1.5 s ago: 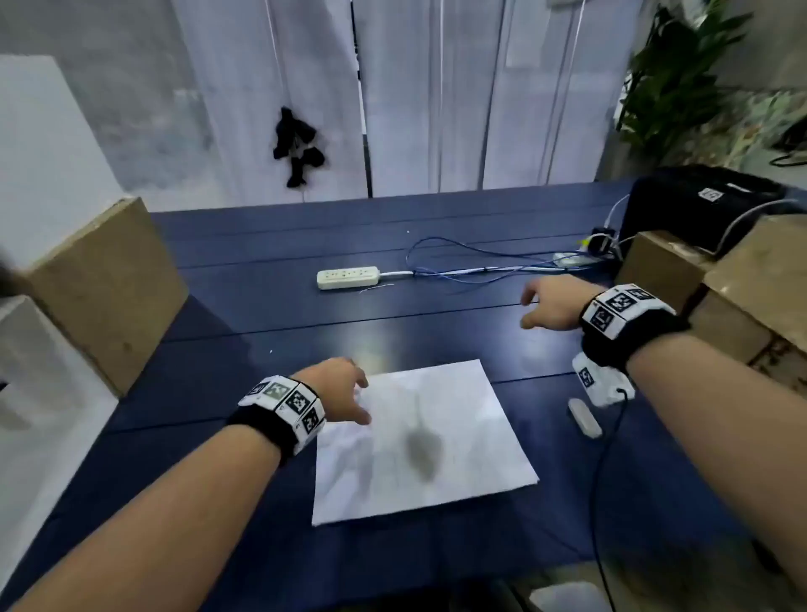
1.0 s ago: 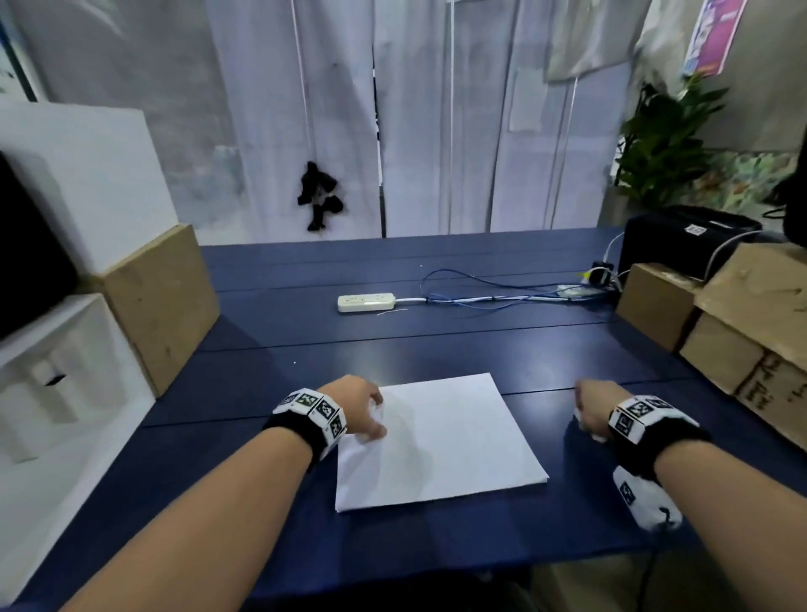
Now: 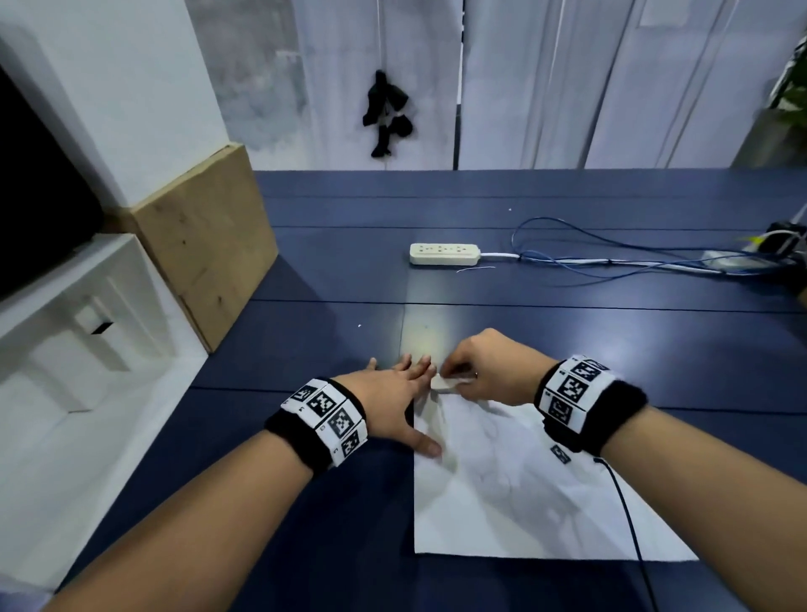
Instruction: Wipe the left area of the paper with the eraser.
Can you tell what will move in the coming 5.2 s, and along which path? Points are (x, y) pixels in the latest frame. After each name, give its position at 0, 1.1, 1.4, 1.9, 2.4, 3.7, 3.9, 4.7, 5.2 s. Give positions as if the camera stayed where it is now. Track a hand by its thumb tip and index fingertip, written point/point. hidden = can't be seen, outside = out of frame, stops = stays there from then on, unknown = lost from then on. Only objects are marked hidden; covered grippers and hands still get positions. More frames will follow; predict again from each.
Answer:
white eraser: (445, 382) (448, 416) (442, 400) (448, 390) (451, 422) (462, 440) (450, 386) (462, 415) (459, 389)
left hand: (437, 452)/(434, 362) (437, 470)/(429, 360) (437, 469)/(429, 364) (431, 476)/(425, 369) stops
right hand: (466, 390)/(446, 379) (470, 422)/(448, 418) (460, 404)/(447, 399) (460, 393)/(445, 382) (471, 428)/(451, 417) (480, 442)/(457, 432) (466, 393)/(457, 386) (478, 422)/(460, 414) (475, 394)/(459, 386)

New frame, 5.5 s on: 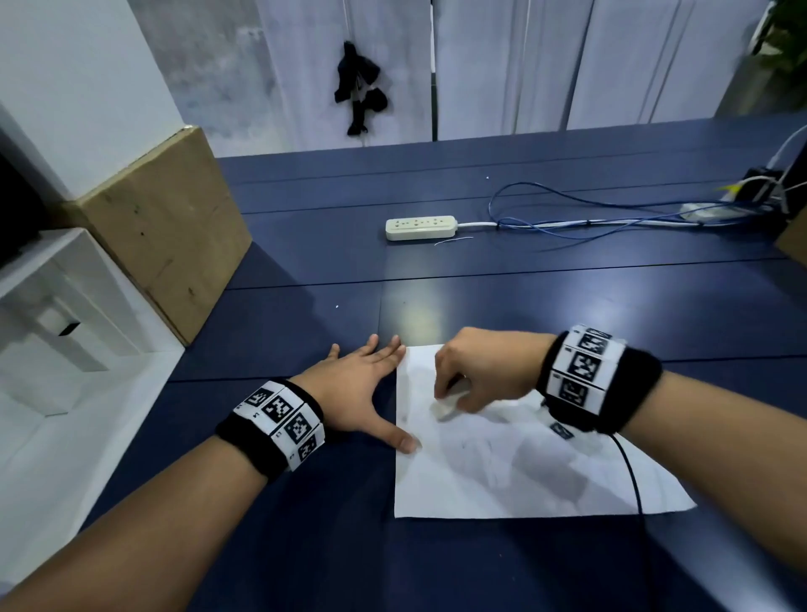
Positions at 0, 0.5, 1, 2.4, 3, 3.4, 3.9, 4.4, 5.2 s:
white eraser: (448, 404) (436, 373) (436, 362) (443, 349) (446, 359) (442, 355) (449, 354) (456, 371) (451, 355)
right hand: (464, 406)/(445, 400) (453, 379)/(437, 372) (450, 367)/(434, 359) (454, 356)/(438, 348) (458, 364)/(439, 355) (455, 357)/(443, 351) (463, 359)/(447, 352) (471, 376)/(455, 369) (463, 359)/(447, 350)

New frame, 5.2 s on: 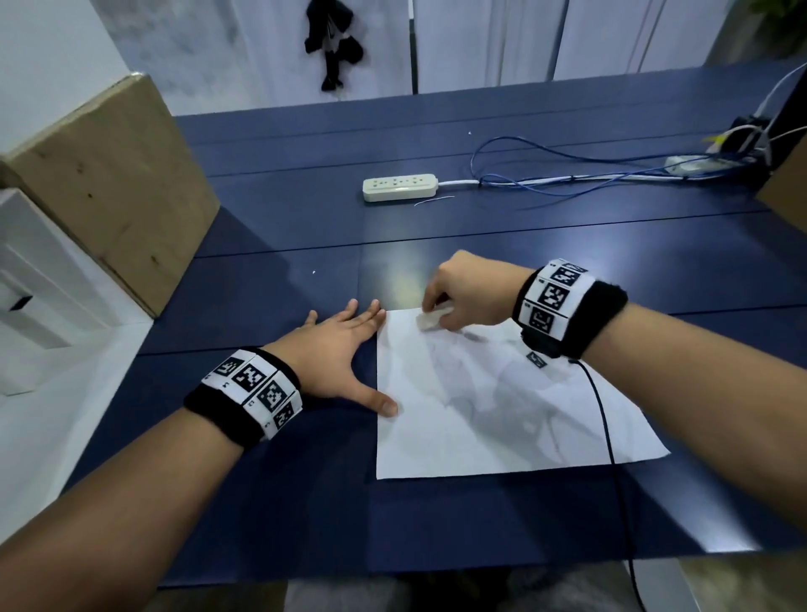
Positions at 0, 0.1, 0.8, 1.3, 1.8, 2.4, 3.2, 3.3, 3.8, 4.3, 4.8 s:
white eraser: (432, 318) (442, 353) (432, 322) (436, 316) (442, 336) (448, 368) (448, 349) (454, 369) (449, 349) (444, 330) (442, 317)
right hand: (444, 321)/(428, 313) (455, 354)/(435, 346) (443, 327)/(429, 318) (448, 319)/(437, 313) (456, 340)/(440, 331) (460, 371)/(441, 363) (461, 350)/(442, 346) (465, 373)/(445, 368) (458, 352)/(442, 344) (455, 336)/(440, 330) (454, 323)/(438, 317)

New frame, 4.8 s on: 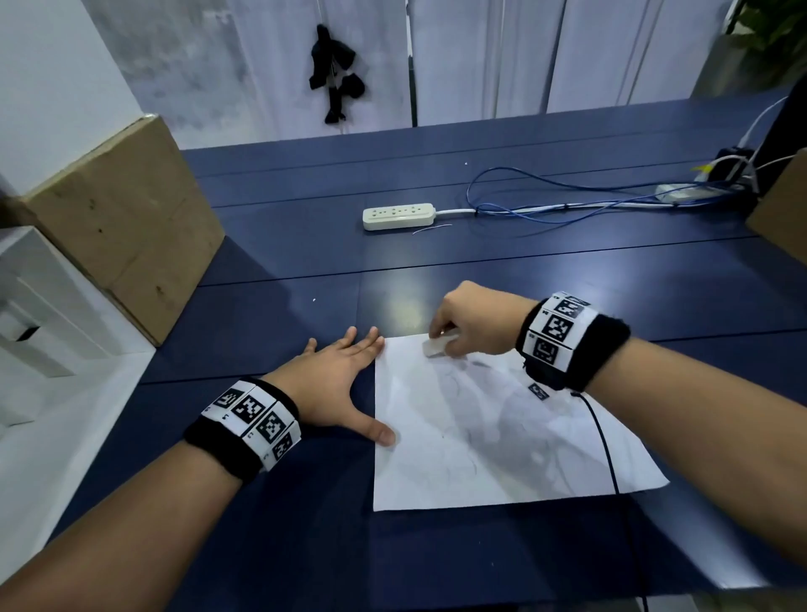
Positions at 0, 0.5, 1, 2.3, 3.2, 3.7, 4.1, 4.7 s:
white eraser: (439, 344) (440, 339) (445, 338) (460, 380) (449, 361) (448, 341) (455, 373) (455, 336)
left hand: (394, 442)/(381, 336) (393, 441)/(382, 337) (394, 441)/(381, 336) (398, 433)/(383, 329) (421, 416)/(416, 365) stops
right hand: (451, 350)/(435, 344) (448, 345)/(438, 340) (451, 344)/(441, 339) (471, 381)/(456, 376) (463, 364)/(444, 357) (463, 348)/(444, 340) (468, 375)/(449, 367) (466, 342)/(454, 336)

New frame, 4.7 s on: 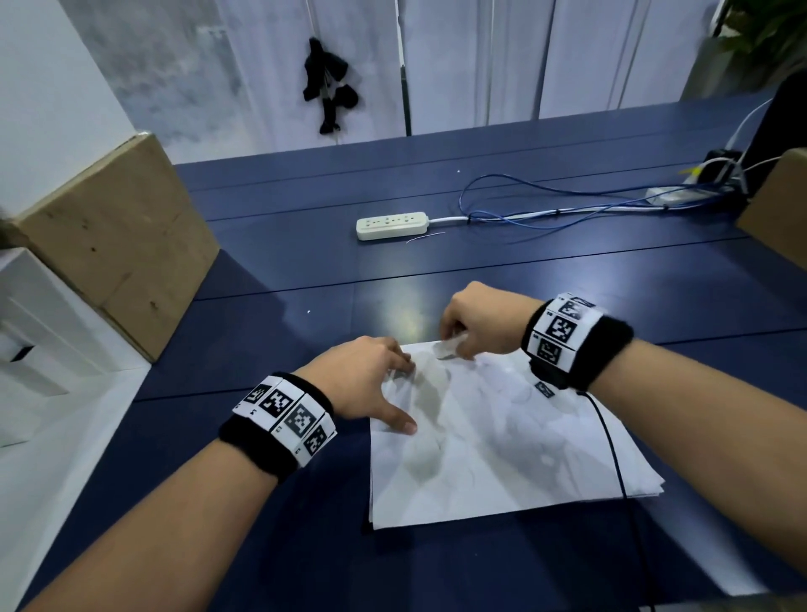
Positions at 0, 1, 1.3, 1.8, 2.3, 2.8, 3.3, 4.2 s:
white eraser: (449, 346) (454, 381) (450, 344) (456, 356) (460, 375) (466, 397) (471, 400) (467, 392)
left hand: (416, 429)/(409, 372) (415, 429)/(406, 376) (415, 429)/(408, 377) (414, 430)/(405, 378) (416, 430)/(405, 376) (415, 431)/(405, 376) (416, 429)/(406, 372) (402, 510)/(407, 397)
right hand: (459, 351)/(447, 346) (467, 384)/(450, 376) (461, 350)/(450, 344) (469, 361)/(457, 355) (469, 379)/(461, 373) (475, 398)/(462, 390) (477, 407)/(468, 397) (476, 393)/(463, 390)

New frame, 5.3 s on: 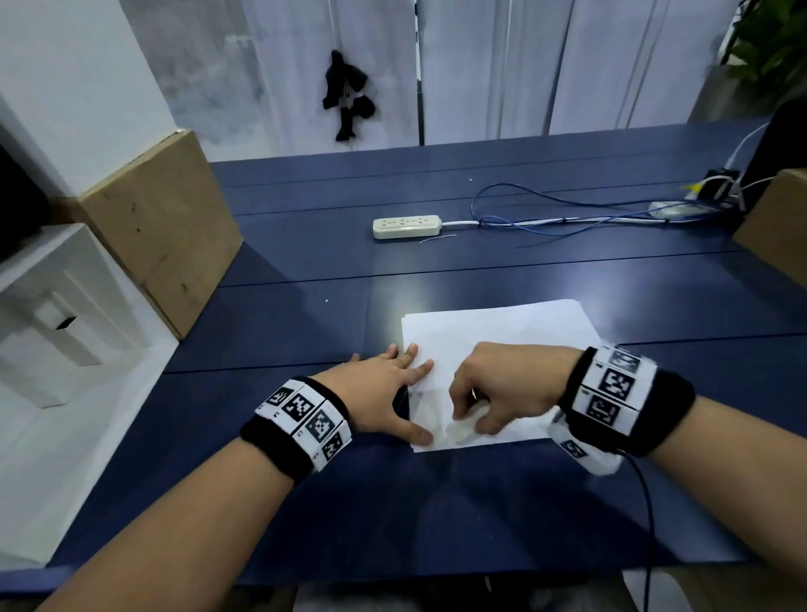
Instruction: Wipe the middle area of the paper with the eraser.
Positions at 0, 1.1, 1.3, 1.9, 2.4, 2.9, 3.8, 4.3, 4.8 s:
white eraser: (465, 425) (445, 381) (448, 406) (440, 374) (451, 414) (458, 415) (460, 407) (454, 370) (456, 364)
right hand: (478, 426)/(457, 418) (457, 387)/(442, 377) (458, 409)/(440, 401) (451, 377)/(439, 370) (468, 416)/(449, 410) (468, 418)/(449, 414) (467, 406)/(452, 400) (466, 376)/(450, 372) (468, 364)/(456, 363)

